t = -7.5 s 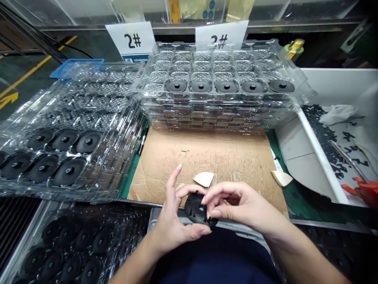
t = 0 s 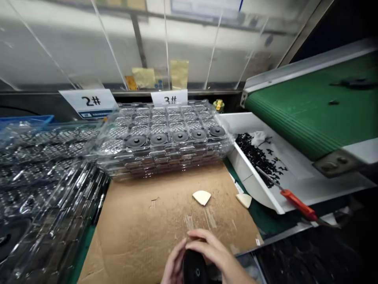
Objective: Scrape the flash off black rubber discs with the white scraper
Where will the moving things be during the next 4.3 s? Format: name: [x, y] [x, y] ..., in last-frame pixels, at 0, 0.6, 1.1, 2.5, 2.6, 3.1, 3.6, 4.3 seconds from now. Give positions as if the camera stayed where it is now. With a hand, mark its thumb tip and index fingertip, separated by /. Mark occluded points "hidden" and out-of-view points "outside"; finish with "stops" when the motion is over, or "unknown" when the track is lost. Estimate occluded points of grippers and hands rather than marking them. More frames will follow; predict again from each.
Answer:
black rubber disc: [195, 268] [161, 215] [169, 233] [185, 247] [187, 248] [178, 233] [175, 233] hidden
white wedge-shaped scraper: [202, 197] [200, 187] [165, 210] [173, 237] [194, 207] [195, 216] [185, 217] [151, 232]
right hand: [195, 282]/[183, 249] [203, 196]/[199, 188] [184, 226]/[172, 207] [192, 237]/[175, 237] [198, 214]/[187, 207] [199, 224]/[196, 211] [194, 231]/[185, 212] [175, 251]/[161, 229]

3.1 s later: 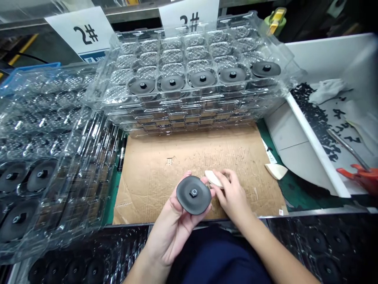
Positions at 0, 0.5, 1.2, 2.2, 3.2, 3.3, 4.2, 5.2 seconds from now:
black rubber disc: [194, 195] [191, 194] hidden [161, 187] [168, 202] [170, 200] [165, 192] [177, 203]
white wedge-shaped scraper: [213, 178] [206, 184] [156, 203] [186, 187] [213, 199] [221, 195] [201, 259] [168, 249]
right hand: [216, 186]/[213, 173] [214, 198]/[205, 177] [190, 221]/[173, 196] [196, 187]/[187, 179] [217, 202]/[208, 190] [224, 195]/[217, 184] [208, 256]/[194, 251] [184, 244]/[163, 223]

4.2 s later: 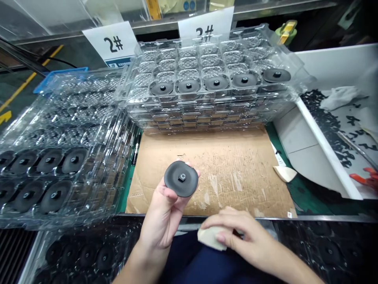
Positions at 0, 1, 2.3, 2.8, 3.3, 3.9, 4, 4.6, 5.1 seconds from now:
black rubber disc: [181, 178] [191, 191] [174, 215] [173, 214] [172, 214] [185, 202] [185, 197] [191, 213] [184, 224]
white wedge-shaped scraper: [213, 237] [189, 205] [203, 198] [165, 197] [164, 191] [193, 186] [170, 207] [197, 194] [179, 188]
left hand: [171, 187]/[179, 165] [186, 200]/[187, 179] [156, 224]/[181, 193] unknown
right hand: [218, 241]/[205, 235] [201, 217]/[184, 198] [212, 193]/[199, 188] [167, 217]/[152, 213] [188, 197]/[167, 196] [206, 199]/[194, 178] [193, 221]/[174, 203] [217, 216]/[195, 200] [198, 198]/[175, 192]

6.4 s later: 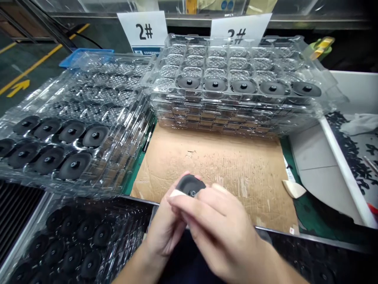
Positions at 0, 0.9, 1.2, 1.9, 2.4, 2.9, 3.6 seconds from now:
black rubber disc: [191, 192] [207, 199] [211, 198] [176, 119] [158, 82] stops
white wedge-shaped scraper: [179, 196] [206, 186] stops
left hand: [183, 199]/[188, 179] [212, 213]/[192, 180] [214, 210]/[206, 184] [179, 121]/[180, 119] [164, 64]/[159, 66] [129, 187]/[140, 184] [186, 160]/[188, 151]
right hand: [199, 217]/[180, 204] [231, 204]/[229, 186] [228, 205]/[221, 198] [223, 145]/[221, 159] [220, 145]/[219, 158] [235, 144]/[231, 155] [223, 143]/[227, 151]

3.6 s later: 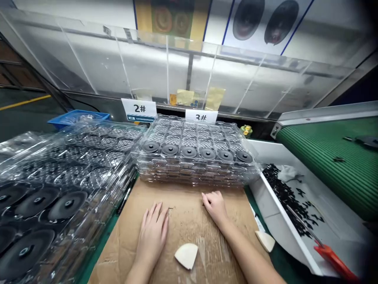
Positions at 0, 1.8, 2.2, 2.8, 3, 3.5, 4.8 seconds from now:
black rubber disc: [367, 142] hidden hidden hidden hidden outside [151, 276]
left hand: [167, 220]/[169, 207] [172, 219]/[173, 205] [171, 220]/[172, 206] [167, 221]/[168, 208] [168, 222]/[169, 209] [172, 224]/[170, 211] outside/[149, 255]

